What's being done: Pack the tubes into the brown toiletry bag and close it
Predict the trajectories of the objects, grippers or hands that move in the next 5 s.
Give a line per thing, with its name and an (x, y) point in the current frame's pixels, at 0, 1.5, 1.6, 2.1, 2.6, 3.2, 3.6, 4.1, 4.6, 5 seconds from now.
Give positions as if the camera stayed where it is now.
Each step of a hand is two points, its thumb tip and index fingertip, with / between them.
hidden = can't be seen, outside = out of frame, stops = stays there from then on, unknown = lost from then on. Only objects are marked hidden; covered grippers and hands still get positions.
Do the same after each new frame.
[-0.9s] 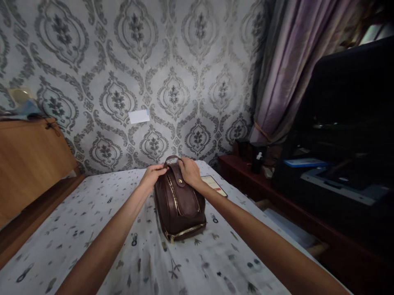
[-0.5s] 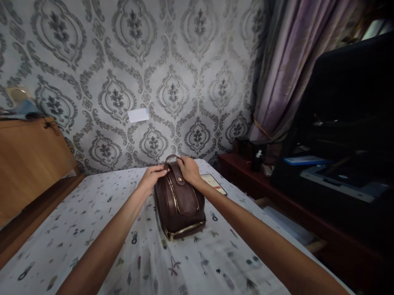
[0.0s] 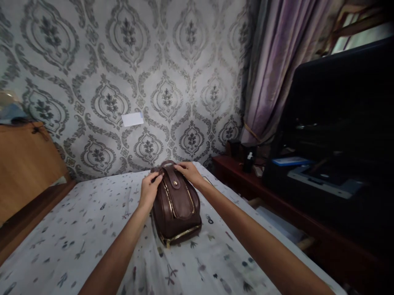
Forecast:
left hand: (162, 175)/(163, 174) (162, 176)/(164, 175) (162, 176)/(164, 175) (163, 180)/(165, 179) (172, 191)/(175, 183) (185, 197)/(186, 188) (185, 196)/(185, 191) (186, 196)/(185, 192) (184, 196)/(186, 191) (165, 183)/(165, 182)
right hand: (174, 165)/(175, 172) (180, 175)/(179, 178) (180, 175)/(178, 177) (180, 175)/(177, 176) (180, 175)/(178, 177) (182, 172)/(183, 177) (182, 172)/(183, 177) (183, 174)/(182, 177) (185, 178)/(183, 181) (182, 181)/(180, 179)

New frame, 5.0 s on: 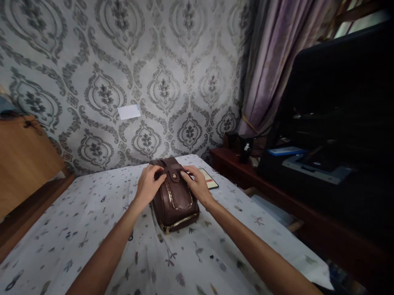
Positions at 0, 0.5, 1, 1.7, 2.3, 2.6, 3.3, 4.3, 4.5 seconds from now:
left hand: (163, 174)/(164, 174) (162, 170)/(161, 177) (166, 176)/(165, 184) (169, 185)/(172, 184) (168, 183)/(171, 183) (168, 183)/(171, 183) (166, 182)/(169, 182) (173, 202)/(179, 204) (173, 204)/(181, 205)
right hand: (181, 172)/(178, 170) (175, 180)/(176, 169) (175, 179)/(177, 168) (183, 171)/(179, 169) (187, 172)/(184, 179) (187, 175)/(185, 181) (187, 181)/(189, 186) (188, 185)/(186, 183) (188, 187)/(186, 185)

